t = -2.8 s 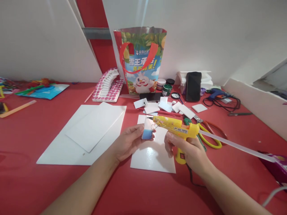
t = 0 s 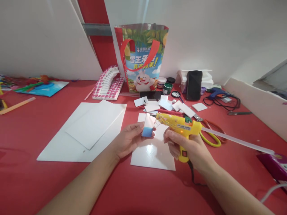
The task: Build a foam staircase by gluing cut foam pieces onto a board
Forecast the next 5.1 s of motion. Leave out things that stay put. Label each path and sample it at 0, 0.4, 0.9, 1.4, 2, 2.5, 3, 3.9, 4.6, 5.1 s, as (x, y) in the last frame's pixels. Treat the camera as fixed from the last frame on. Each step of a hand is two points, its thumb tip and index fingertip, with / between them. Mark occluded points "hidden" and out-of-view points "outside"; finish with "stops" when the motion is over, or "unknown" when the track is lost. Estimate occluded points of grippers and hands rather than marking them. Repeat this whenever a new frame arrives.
yellow hot glue gun: (183, 127) (185, 129) (184, 128) (183, 128) (180, 131) (179, 132) (179, 133) (177, 134) (175, 136) (173, 137)
small white and blue foam piece: (148, 125) (149, 126) (150, 127) (152, 129) (150, 127) (149, 126) (149, 126) (147, 124) (145, 122) (143, 120)
left hand: (147, 124)/(149, 131) (147, 124)/(152, 130) (148, 125)/(153, 129) (149, 126)/(156, 132) (148, 124)/(155, 128) (147, 123)/(154, 129) (148, 123)/(153, 128) (145, 122)/(148, 127) (143, 120)/(149, 124) (141, 120)/(146, 121)
right hand: (168, 131)/(168, 142) (168, 129)/(170, 142) (168, 129)/(177, 148) (167, 129)/(175, 146) (163, 132)/(172, 149) (162, 133)/(173, 152) (161, 134)/(173, 154) (159, 137)/(157, 141) (157, 140)/(161, 150) (155, 142)/(155, 146)

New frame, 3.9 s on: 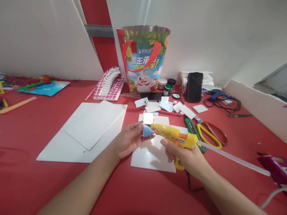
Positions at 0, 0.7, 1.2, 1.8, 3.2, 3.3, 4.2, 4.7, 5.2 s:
yellow hot glue gun: (178, 136) (175, 138) (174, 139) (169, 142) (186, 133) (186, 133) (183, 135) (181, 137) (179, 137)
small white and blue foam piece: (148, 125) (146, 123) (144, 121) (140, 118) (151, 129) (151, 129) (150, 128) (148, 126) (147, 124)
left hand: (146, 124)/(149, 128) (144, 122)/(149, 125) (142, 121)/(147, 122) (140, 118)/(142, 119) (148, 129)/(154, 128) (148, 129)/(154, 128) (148, 127)/(155, 126) (146, 125)/(152, 125) (144, 123)/(150, 123)
right hand: (160, 138)/(157, 142) (158, 141)/(162, 151) (156, 144)/(155, 147) (153, 147)/(154, 153) (166, 134)/(174, 150) (166, 133)/(174, 149) (163, 136)/(164, 144) (161, 139)/(162, 146) (159, 140)/(162, 149)

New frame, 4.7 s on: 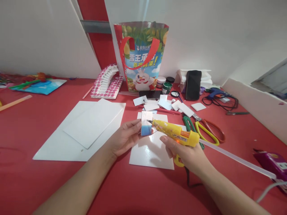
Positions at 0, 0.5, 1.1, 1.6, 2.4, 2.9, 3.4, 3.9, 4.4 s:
yellow hot glue gun: (179, 134) (177, 135) (176, 136) (173, 138) (183, 132) (186, 128) stops
small white and blue foam piece: (147, 124) (145, 122) (143, 121) (141, 118) (145, 122) (147, 125) stops
left hand: (145, 122)/(151, 123) (142, 121)/(149, 121) (141, 120)/(146, 119) (138, 118)/(143, 118) (142, 120)/(146, 124) (145, 124)/(150, 124) stops
right hand: (160, 136)/(161, 144) (157, 138)/(161, 147) (157, 140)/(167, 154) (154, 142)/(164, 153) (167, 133)/(167, 147) (170, 127)/(173, 143) (169, 127)/(175, 144) (168, 127)/(176, 145) (167, 129)/(167, 138)

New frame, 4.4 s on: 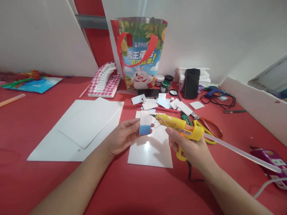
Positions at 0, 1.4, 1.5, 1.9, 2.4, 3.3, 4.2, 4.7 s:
yellow hot glue gun: (183, 127) (177, 132) (177, 132) (175, 132) (174, 133) (176, 133) (243, 122) (239, 122)
small white and blue foam piece: (145, 122) (140, 117) (139, 117) (139, 116) (137, 114) (140, 116) (144, 122) (145, 123)
left hand: (143, 123)/(149, 122) (137, 118)/(143, 115) (136, 118)/(142, 115) (136, 117)/(140, 115) (135, 115)/(139, 113) (138, 116)/(142, 115) (140, 122)/(143, 119) (140, 123)/(144, 120)
right hand: (165, 127)/(166, 137) (159, 133)/(155, 133) (158, 133)/(155, 131) (157, 135)/(153, 132) (156, 136)/(153, 133) (175, 138)/(164, 149) (228, 118)/(226, 122) unknown

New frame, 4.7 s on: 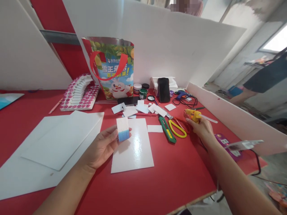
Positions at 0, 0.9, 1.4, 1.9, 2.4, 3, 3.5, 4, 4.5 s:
small white and blue foam piece: (123, 129) (124, 129) (125, 132) (131, 142) (129, 148) (124, 155) stops
left hand: (118, 130)/(123, 127) (118, 130)/(124, 125) (121, 131)/(125, 128) (127, 148)/(135, 142) (126, 152)/(133, 148) (109, 153)/(108, 161) stops

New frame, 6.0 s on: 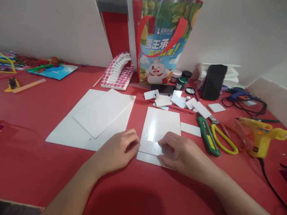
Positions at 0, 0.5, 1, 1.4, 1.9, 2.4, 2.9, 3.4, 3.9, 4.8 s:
small white and blue foam piece: (150, 148) (151, 148) (150, 148) (150, 148) (151, 148) (150, 148) (150, 148) (150, 148) (150, 149) (156, 151)
left hand: (139, 143)/(135, 151) (139, 146)/(135, 150) (140, 146)/(135, 150) (139, 147)/(136, 151) (139, 148)/(135, 151) (139, 148)/(135, 151) (137, 143)/(138, 144) (142, 147)/(148, 141) (142, 148)/(150, 141) (147, 157)/(158, 149)
right hand: (164, 155)/(163, 151) (164, 155)/(163, 150) (164, 156)/(161, 150) (161, 156)/(158, 148) (160, 157)/(156, 149) (159, 154)/(156, 149) (158, 155)/(155, 146) (158, 155)/(152, 148) (157, 155)/(151, 149) (165, 141)/(165, 142)

